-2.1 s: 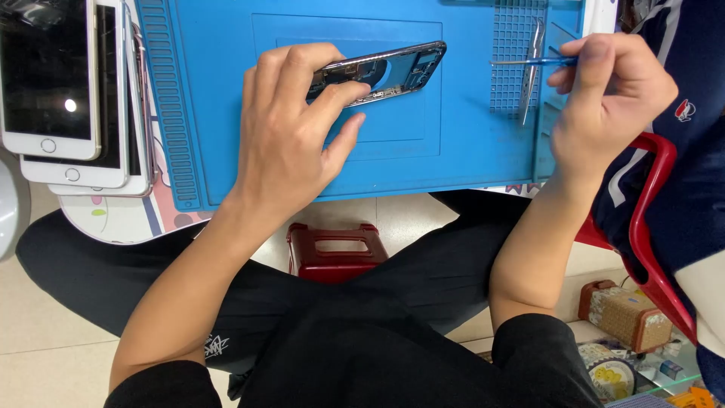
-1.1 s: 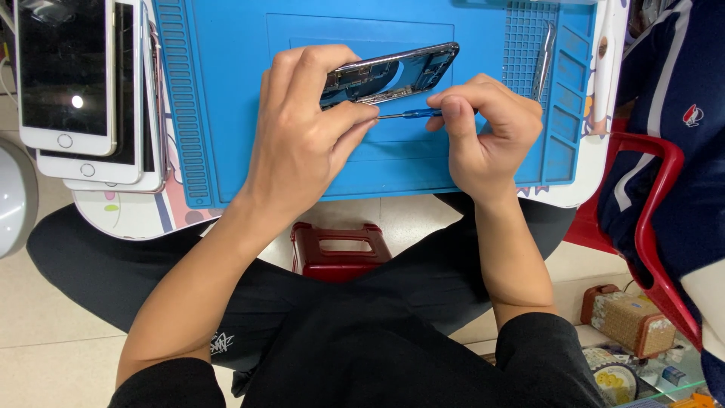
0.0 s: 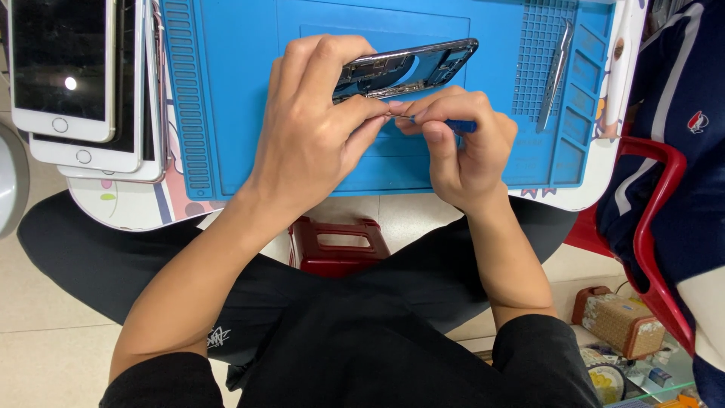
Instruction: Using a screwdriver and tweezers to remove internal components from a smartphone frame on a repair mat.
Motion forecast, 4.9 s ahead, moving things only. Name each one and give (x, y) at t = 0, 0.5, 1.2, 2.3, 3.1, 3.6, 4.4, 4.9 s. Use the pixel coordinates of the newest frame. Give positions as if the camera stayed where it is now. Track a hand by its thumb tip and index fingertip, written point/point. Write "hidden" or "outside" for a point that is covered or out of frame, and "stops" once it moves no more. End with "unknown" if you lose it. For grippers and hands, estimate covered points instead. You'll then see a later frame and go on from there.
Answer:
black smartphone frame: (401, 71) (403, 71) (401, 70) (396, 80) (387, 65) (394, 65) stops
small blue screwdriver: (435, 121) (432, 121) (437, 118) (471, 99) (431, 74) (415, 68) stops
left hand: (388, 98)/(382, 103) (387, 98)/(381, 104) (363, 97)/(381, 87) (353, 104)/(360, 45) (359, 101)/(346, 26) (354, 102)/(368, 51) stops
right hand: (436, 123)/(424, 122) (432, 123)/(421, 122) (444, 117)/(429, 114) (493, 102)/(480, 95) (408, 74)/(440, 67) (398, 67)/(427, 56) stops

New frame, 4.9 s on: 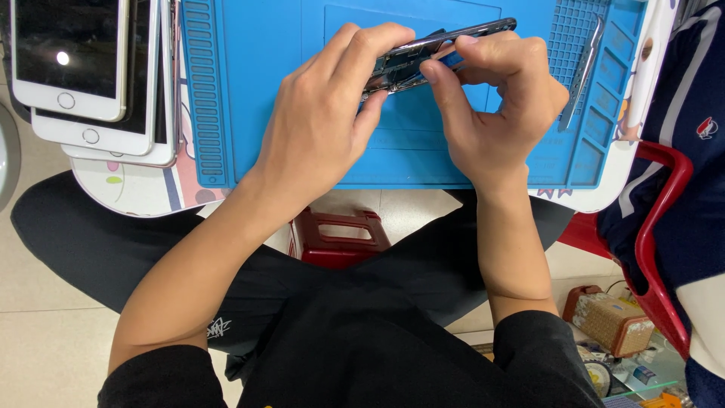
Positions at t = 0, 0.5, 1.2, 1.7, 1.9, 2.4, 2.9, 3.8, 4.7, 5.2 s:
black smartphone frame: (427, 57) (428, 56) (429, 57) (422, 63) (419, 64) (417, 64) stops
small blue screwdriver: (446, 60) (445, 59) (436, 59) (421, 61) (415, 62) (415, 61) (412, 64) (411, 64) (412, 62) (414, 59)
right hand: (431, 57)/(466, 51) (428, 57)/(460, 52) (425, 56)/(455, 48) (432, 41)/(437, 49) (423, 38)/(434, 42) (432, 35)/(434, 38) (429, 46)/(427, 40) (430, 36)/(435, 36) (426, 33)/(425, 26) (441, 39)/(422, 31)

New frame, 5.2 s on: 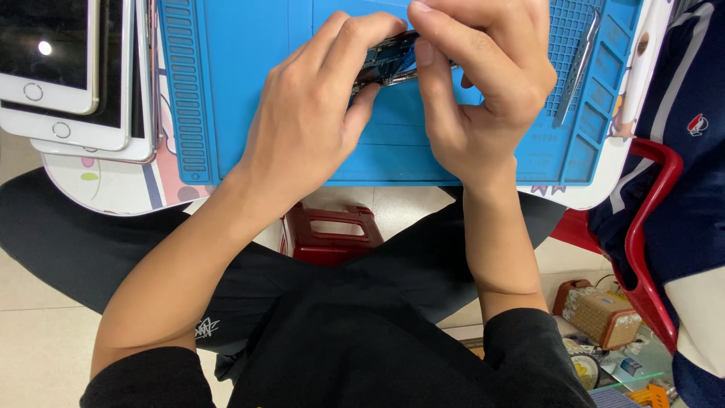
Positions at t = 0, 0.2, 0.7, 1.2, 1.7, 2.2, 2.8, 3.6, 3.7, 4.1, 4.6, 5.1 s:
right hand: (434, 30)/(414, 21) (421, 24)/(421, 20) (425, 30)/(402, 19) (417, 32)/(415, 22) (425, 30)/(410, 16) (416, 30)/(426, 23) (418, 31)/(434, 14) (413, 33)/(415, 22) (425, 33)/(410, 17) (418, 36)/(408, 29) (411, 36)/(423, 29) (425, 41)/(418, 28)

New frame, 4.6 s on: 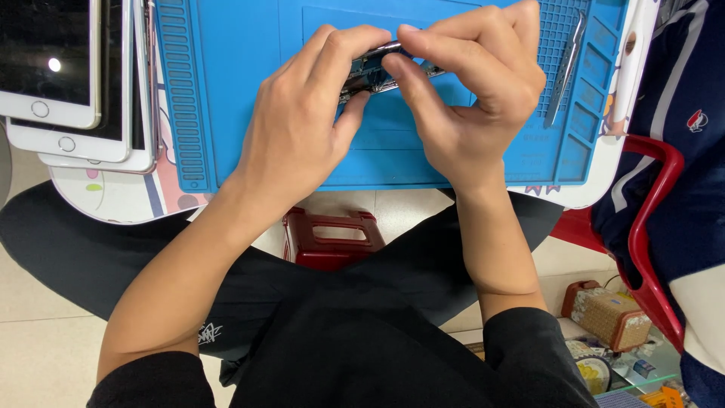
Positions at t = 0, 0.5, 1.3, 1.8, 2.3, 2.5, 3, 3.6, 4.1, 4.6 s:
black smartphone frame: (391, 68) (390, 68) (389, 68) (400, 67) (402, 66) (402, 66) (411, 73) (415, 74) (416, 63) (418, 67)
small blue screwdriver: (387, 62) (389, 62) (391, 63) (537, 68) (458, 98) (453, 102) hidden hidden (433, 134) hidden
left hand: (360, 92)/(383, 41) (362, 92)/(382, 39) (360, 92)/(382, 40) (352, 94)/(364, 45) (374, 90)/(359, 43) (372, 89)/(359, 47) (370, 86)/(362, 61) (373, 86)/(364, 64) (368, 64)/(394, 64) (385, 63)/(381, 90)
right hand: (392, 45)/(403, 39) (404, 50)/(397, 38) (399, 39)/(402, 38) (578, 51)/outside (430, 95)/(401, 95) (427, 94)/(395, 94) (428, 104)/(402, 96) (428, 105)/(403, 97) (432, 107)/(401, 96) (429, 105)/(405, 100)

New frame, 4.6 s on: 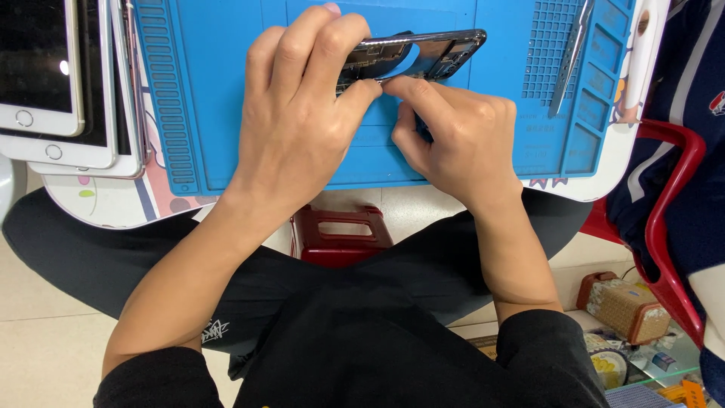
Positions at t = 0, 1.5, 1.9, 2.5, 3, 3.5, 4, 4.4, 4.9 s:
black smartphone frame: (401, 59) (402, 59) (401, 55) (401, 53) (398, 47) stops
small blue screwdriver: hidden hidden hidden hidden hidden (419, 99) (441, 103) (436, 107) (429, 113)
left hand: (366, 56)/(364, 85) (371, 58)/(362, 86) (379, 68)/(367, 82) (382, 72)/(357, 92) (375, 76)/(353, 95) (379, 79)/(353, 90) (382, 82)/(365, 84) (381, 82)/(365, 82) (378, 82)/(352, 87)
right hand: (418, 98)/(392, 94) (409, 96)/(398, 89) (409, 77)/(407, 79) (441, 59)/(411, 83) (421, 54)/(409, 79) (427, 54)/(410, 72) (422, 54)/(415, 65) (400, 80)/(409, 83) (395, 82)/(405, 86)

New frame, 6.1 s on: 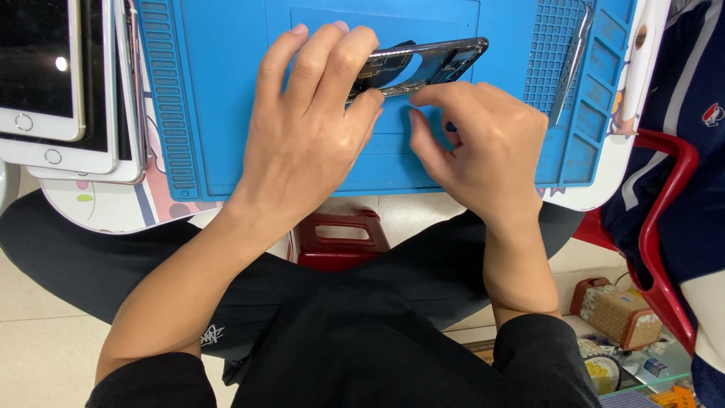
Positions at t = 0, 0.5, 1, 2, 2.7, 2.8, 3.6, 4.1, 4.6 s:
small blue screwdriver: (451, 127) (616, 90) (602, 52) (545, 86) (434, 105) stops
left hand: (371, 71)/(362, 98) (376, 78)/(364, 96) (378, 85)/(368, 89) (378, 87)/(368, 96) (384, 84)/(364, 98) (385, 80)/(364, 98) (380, 77)/(360, 103) (380, 80)/(362, 98) (380, 85)/(362, 99)
right hand: (421, 102)/(416, 104) (618, 87)/(621, 20) (624, 32)/(599, 46) (564, 73)/(541, 78) (446, 95)/(431, 96) (444, 96)/(428, 97) stops

